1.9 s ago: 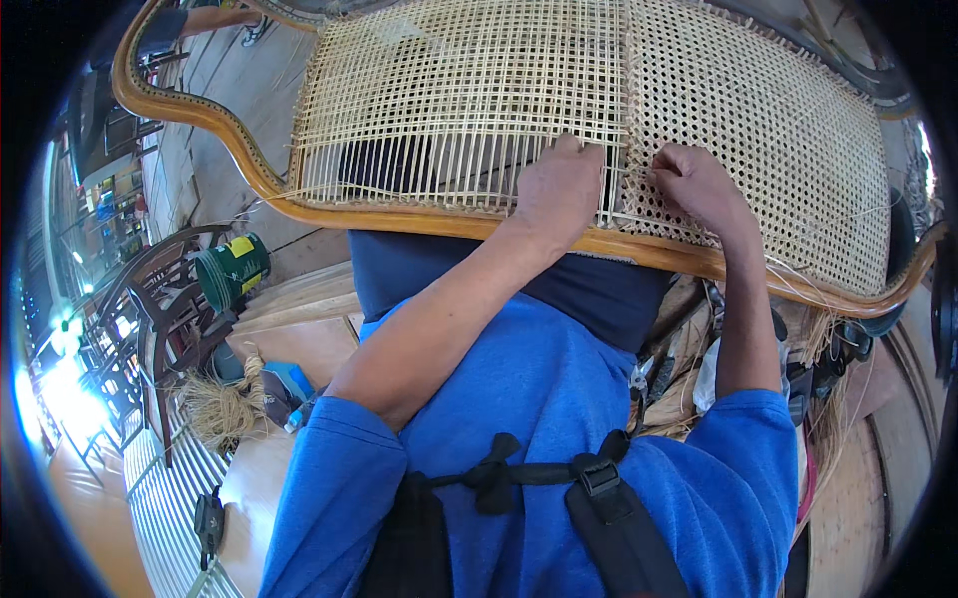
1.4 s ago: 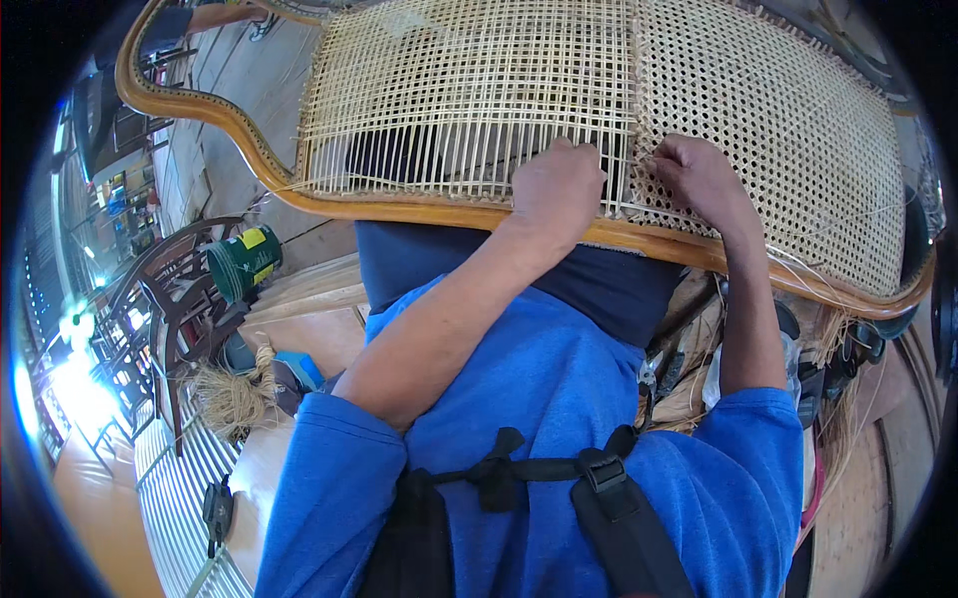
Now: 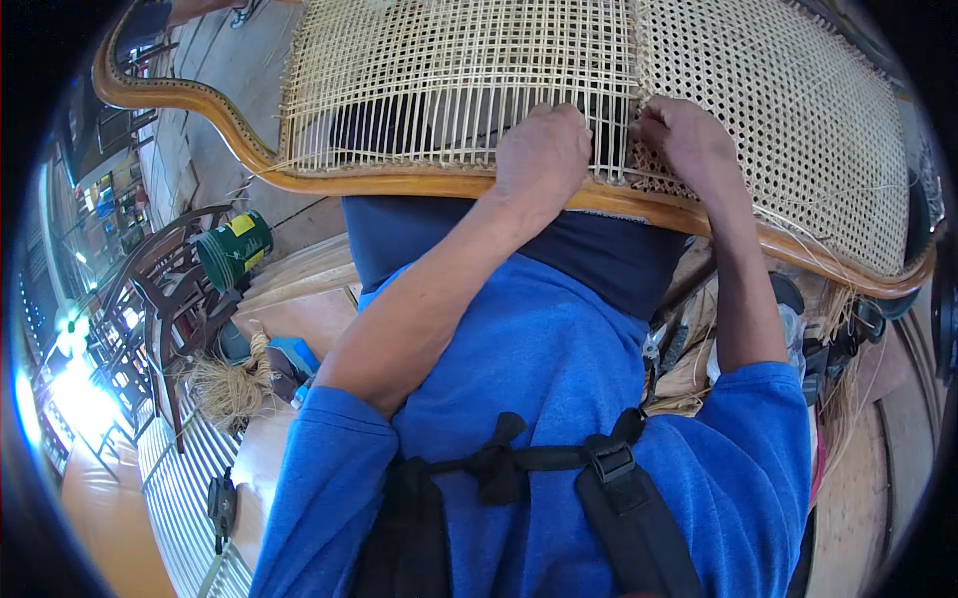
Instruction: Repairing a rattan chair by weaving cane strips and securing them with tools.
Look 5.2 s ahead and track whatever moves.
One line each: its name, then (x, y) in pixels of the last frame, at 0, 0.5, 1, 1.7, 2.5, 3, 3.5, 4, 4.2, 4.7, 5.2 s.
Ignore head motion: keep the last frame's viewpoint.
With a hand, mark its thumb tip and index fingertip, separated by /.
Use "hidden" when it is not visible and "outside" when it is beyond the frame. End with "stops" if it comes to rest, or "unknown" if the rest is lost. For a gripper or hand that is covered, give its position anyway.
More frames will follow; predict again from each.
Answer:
long thin cane strip: (614, 124) (619, 124) (490, 101) (603, 128) (596, 124) (590, 120) (593, 124) (593, 121) (579, 115) (579, 117) (571, 113)
left hand: (577, 130)/(571, 128) (570, 117)/(560, 119) (418, 108)/(420, 104) (600, 173)/(587, 146) (566, 120)/(562, 118) (562, 126)/(562, 118) (563, 133)/(564, 121) (566, 122)/(562, 118) (548, 96)/(542, 99) (557, 130)/(550, 130) (539, 121)/(535, 129)
right hand: (639, 124)/(655, 126) (664, 132)/(678, 140) (555, 111)/(570, 110) (623, 130)/(640, 136) (617, 129)/(629, 131) (611, 127)/(619, 124) (611, 118)/(617, 117) (605, 108)/(617, 107) (595, 111)/(610, 110) (601, 112)/(612, 111) (593, 113)/(605, 113)

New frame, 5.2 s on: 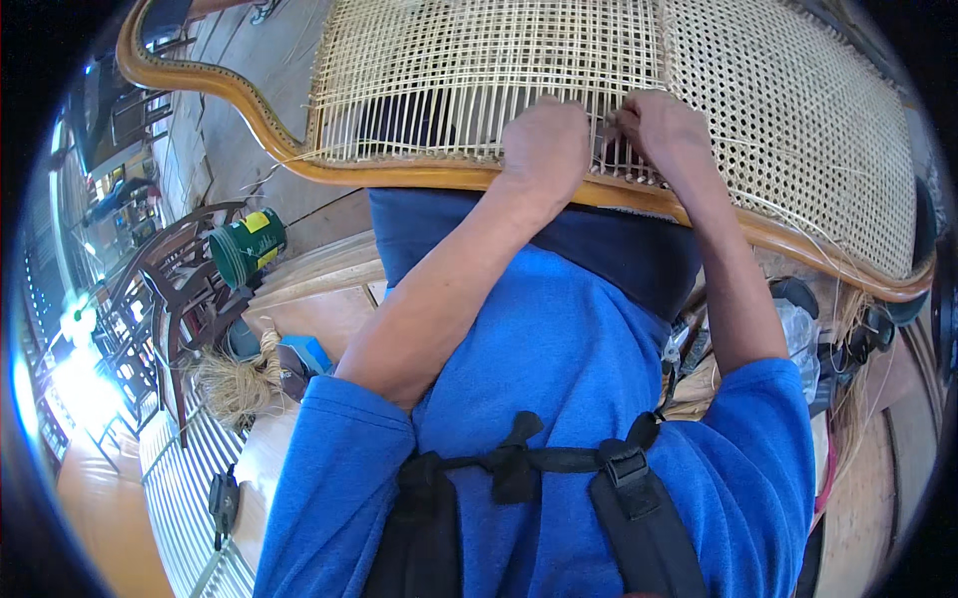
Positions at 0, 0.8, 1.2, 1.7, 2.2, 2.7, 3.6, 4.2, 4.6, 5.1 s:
long thin cane strip: (602, 117) (597, 116) (594, 117) (597, 119) (459, 94) (589, 108) (573, 113) (573, 115) (568, 112) (559, 113)
left hand: (570, 123)/(566, 131) (566, 122)/(560, 127) (565, 124)/(561, 129) (569, 113)/(571, 112) (394, 121)/(398, 120) (559, 121)/(555, 123) (543, 109)/(540, 118) (537, 105)/(532, 111) (541, 127)/(528, 129) (544, 123)/(536, 132)
right hand: (622, 118)/(633, 118) (617, 113)/(627, 114) (613, 114)/(627, 116) (621, 123)/(632, 120) (524, 83)/(533, 76) (612, 107)/(623, 110) (595, 110)/(609, 111) (592, 108)/(604, 113) (596, 106)/(602, 109) (582, 106)/(596, 107)

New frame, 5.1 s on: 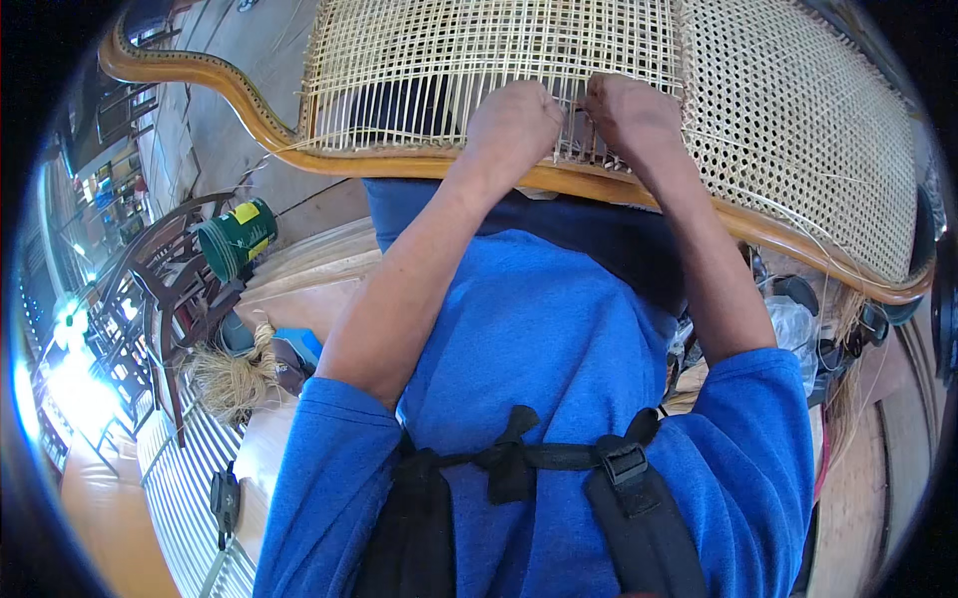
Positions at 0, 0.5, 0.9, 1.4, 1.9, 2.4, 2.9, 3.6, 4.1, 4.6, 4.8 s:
long thin cane strip: (570, 103) (573, 109) (572, 102) (575, 105) (570, 109) (560, 105) (559, 106) (565, 104) (414, 127) (369, 106) (343, 114)
left hand: (554, 114)/(546, 122) (544, 111)/(539, 125) (546, 101)/(542, 98) (543, 94)/(540, 97) (543, 114)/(538, 114) (537, 112)/(527, 119) (533, 106)/(526, 113) (536, 107)/(532, 110) (550, 101)/(547, 90) (419, 105)/(419, 97) (403, 109)/(403, 102)
right hand: (594, 98)/(607, 98) (597, 102)/(606, 99) (590, 102)/(601, 101) (593, 102)/(604, 105) (594, 107)/(604, 105) (581, 105)/(588, 105) (582, 100)/(597, 100) (584, 94)/(598, 94) (611, 106)/(618, 97) (615, 74)/(615, 64) (514, 64)/(516, 55)

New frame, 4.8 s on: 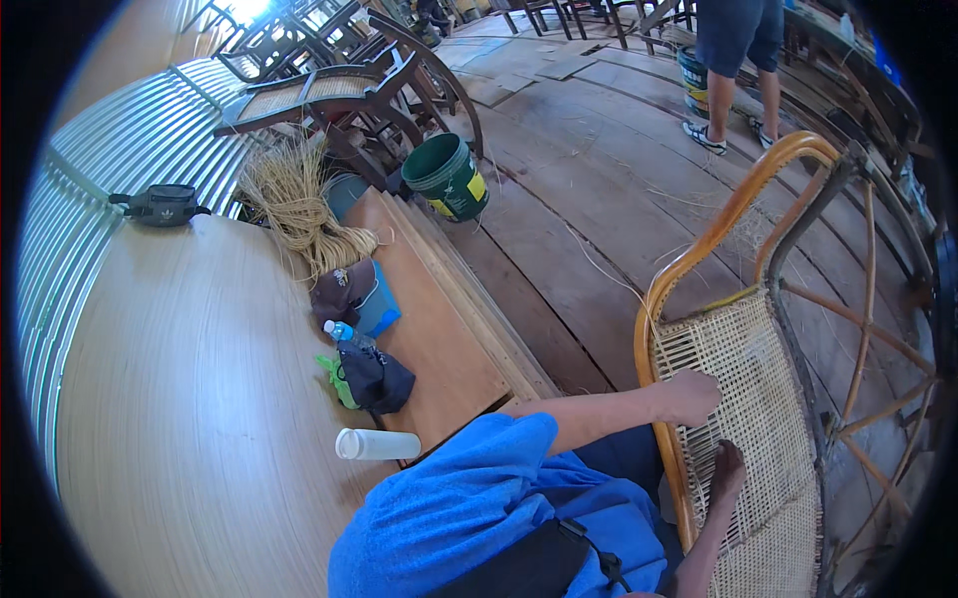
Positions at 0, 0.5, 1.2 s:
long thin cane strip: (666, 344) (683, 372) (669, 387)
left hand: (695, 412)/(697, 406) (697, 432)/(694, 432) (705, 452)/(701, 448)
right hand: (727, 453)/(730, 449) (721, 476)/(722, 479) (724, 493)/(724, 495)

